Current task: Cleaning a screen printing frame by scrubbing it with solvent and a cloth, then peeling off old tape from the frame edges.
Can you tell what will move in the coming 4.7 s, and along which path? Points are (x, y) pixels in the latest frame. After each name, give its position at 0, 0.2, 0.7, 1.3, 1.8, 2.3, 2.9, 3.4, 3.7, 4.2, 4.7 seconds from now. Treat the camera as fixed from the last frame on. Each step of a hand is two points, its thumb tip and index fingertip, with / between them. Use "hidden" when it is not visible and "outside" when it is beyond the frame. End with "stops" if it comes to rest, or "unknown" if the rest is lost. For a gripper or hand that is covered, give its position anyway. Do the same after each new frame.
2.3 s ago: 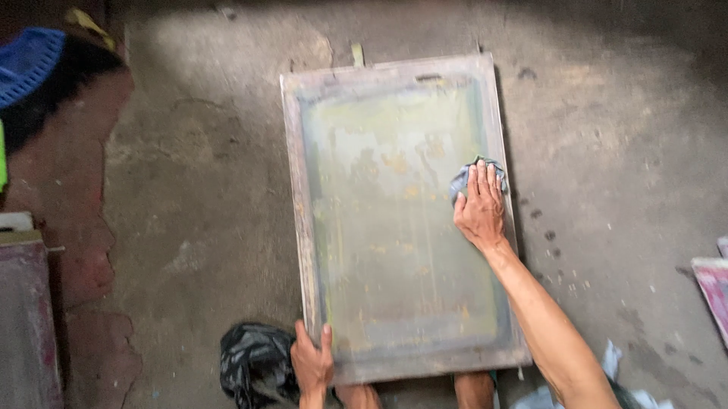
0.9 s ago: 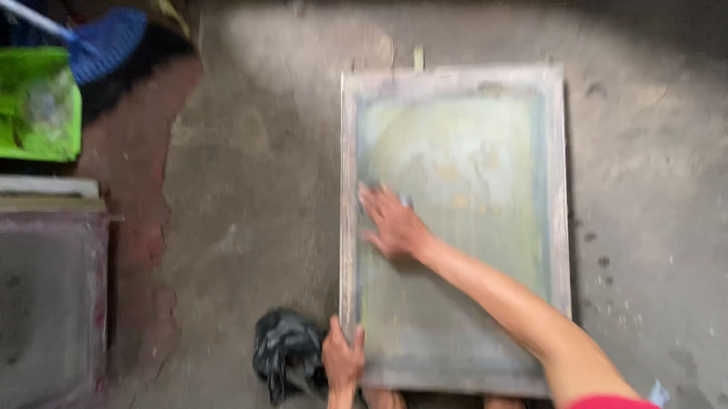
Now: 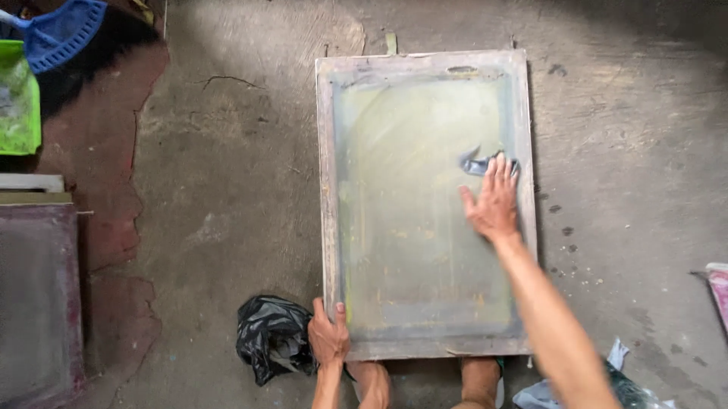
small blue-grey rag: (487, 166) (377, 222) (372, 271) (475, 297) (350, 285) (346, 143) (402, 98) (394, 325) (428, 128) (474, 291) (444, 86)
left hand: (339, 305)/(331, 306) (331, 304)/(328, 302) (322, 304)/(331, 305) (309, 301)/(330, 299) (321, 306)/(335, 301) (330, 310)/(332, 305) (334, 305)/(335, 303) (329, 306)/(330, 307) (331, 306)/(330, 306) (327, 305)/(327, 304) (335, 313)/(333, 311)
right hand: (462, 187)/(493, 159) (354, 272)/(372, 227) (364, 307)/(372, 266) (456, 329)/(481, 289) (361, 316)/(343, 275) (347, 195)/(342, 150) (403, 125)/(405, 82) (419, 357)/(401, 325) (434, 154)/(430, 116) (448, 333)/(469, 295) (411, 103)/(448, 82)

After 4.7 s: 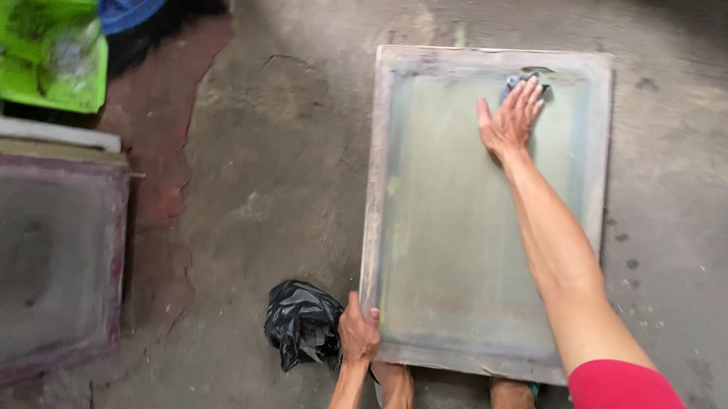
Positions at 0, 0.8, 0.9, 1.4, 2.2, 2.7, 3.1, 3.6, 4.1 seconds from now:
small blue-grey rag: (521, 87) (543, 172) (457, 173) (557, 270) (566, 249) (571, 149) (570, 162) (567, 119) (377, 305)
left hand: (373, 310)/(367, 307) (368, 308)/(362, 303) (368, 306)/(361, 305) (353, 297)/(362, 299) (366, 302)/(355, 292) (369, 309)/(357, 292) (369, 307)/(356, 290) (375, 312)/(361, 289) (340, 312)/(342, 290)
right hand: (481, 101)/(525, 83) (483, 189)/(536, 168) (416, 207)/(447, 174) (487, 277)/(545, 257) (526, 272)/(559, 243) (535, 174)/(566, 142) (535, 192)/(564, 157) (530, 141)/(566, 109) (379, 341)/(369, 309)

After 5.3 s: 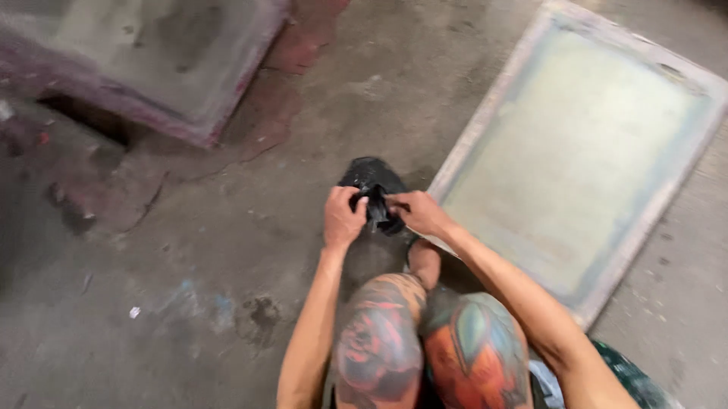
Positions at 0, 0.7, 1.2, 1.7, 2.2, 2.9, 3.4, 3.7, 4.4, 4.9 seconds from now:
silver screen printing frame: (574, 162) (567, 167) outside (536, 89) (570, 173) stops
left hand: (364, 198)/(358, 192) (466, 226)/(470, 217) outside (429, 126)/(437, 101) (416, 195)/(419, 189) (425, 211)/(415, 190) stops
right hand: (391, 208)/(383, 199) (579, 306)/(575, 314) outside (573, 225)/(566, 240) (595, 290)/(583, 305) (528, 270)/(526, 261) (476, 220)/(480, 214) (475, 220)/(479, 220) (473, 222)/(477, 222) (475, 214)/(480, 218)

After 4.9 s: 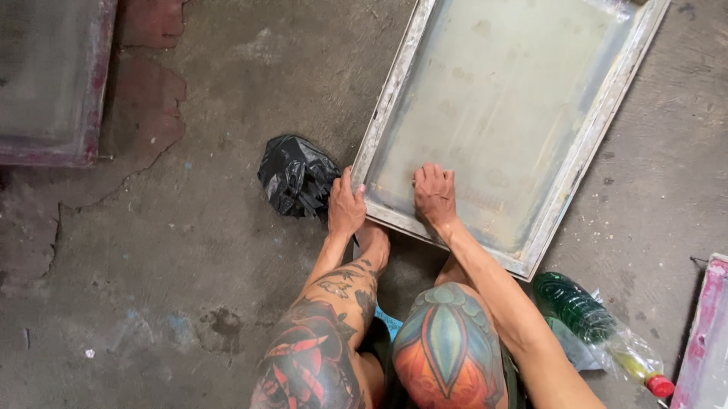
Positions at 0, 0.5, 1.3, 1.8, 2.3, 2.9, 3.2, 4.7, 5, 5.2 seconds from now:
silver screen printing frame: (503, 116) (504, 113) (505, 115) (503, 111) (503, 109) (500, 109) (502, 112) (501, 100) stops
strip of clear tape: hidden hidden hidden hidden (420, 183) (418, 190) (427, 201) (453, 173) (333, 95) (321, 111)
left hand: (362, 187)/(350, 167) (362, 186)/(349, 167) (363, 187)/(351, 167) (362, 186)/(348, 169) (360, 182)/(344, 163) (419, 222)/(416, 175) (420, 222)/(417, 176) (434, 175)/(435, 166) (323, 105)/(315, 79) (315, 112)/(310, 108)
right hand: (413, 178)/(420, 182) (414, 188)/(412, 179) (420, 184)/(419, 186) (419, 189)/(421, 189) (421, 186)/(421, 188) (425, 190)/(426, 194) (435, 201)/(438, 207) (469, 186)/(465, 174) (492, 194)/(501, 184) (496, 219)/(499, 209)

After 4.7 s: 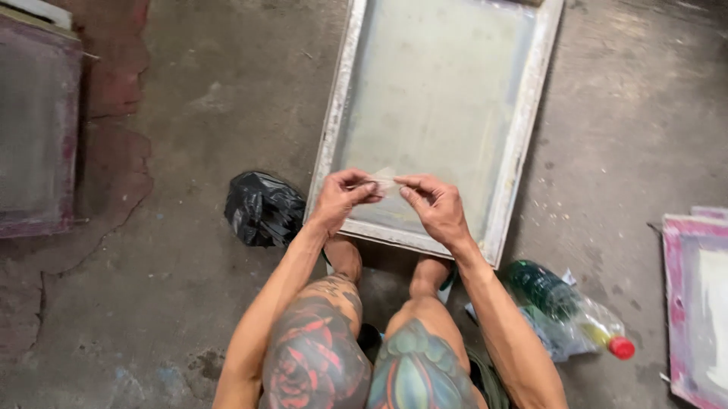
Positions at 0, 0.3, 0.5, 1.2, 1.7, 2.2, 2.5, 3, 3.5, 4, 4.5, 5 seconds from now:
strip of clear tape: (384, 182) (280, 131) (279, 147) (273, 148) stops
left hand: (376, 187)/(376, 179) (272, 142)/(261, 121) (273, 150)/(268, 148) (329, 185)/(316, 177) (330, 185)/(313, 174) (332, 187)/(314, 176) (333, 187)/(314, 176) (332, 187)/(314, 175) (342, 190)/(320, 176) (399, 248)/(390, 231) stops
right hand: (402, 191)/(396, 181) (441, 197)/(448, 187) (452, 220)/(454, 211) (447, 220)/(450, 219) (447, 220)/(450, 215) (450, 216)/(453, 214) (449, 216)/(452, 216) (446, 221)/(453, 217) (444, 223)/(462, 207) (446, 216)/(447, 222) (440, 218)/(441, 224) (417, 222)/(418, 216)

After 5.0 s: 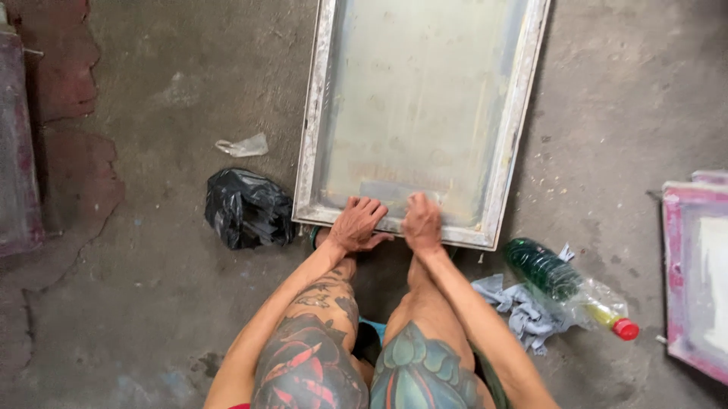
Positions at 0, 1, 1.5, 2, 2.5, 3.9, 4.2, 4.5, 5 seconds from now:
strip of clear tape: (432, 199) (426, 204) (400, 206) (393, 198) (377, 219) (239, 146) (231, 139) (231, 141) (232, 146)
left hand: (389, 237)/(379, 217) (392, 238)/(378, 219) (391, 237)/(376, 219) (381, 233)/(378, 202) (375, 229)/(372, 188) (252, 146)/(252, 142) (251, 155)/(242, 151) (235, 153)/(231, 144) (296, 185)/(298, 175)
right hand: (410, 209)/(411, 203) (426, 204)/(429, 207) (400, 208)/(403, 211) (377, 215)/(382, 217) (372, 222)/(374, 222) (391, 191)/(389, 187) (420, 206)/(419, 203) (406, 206)/(404, 203) (344, 218)/(346, 215)

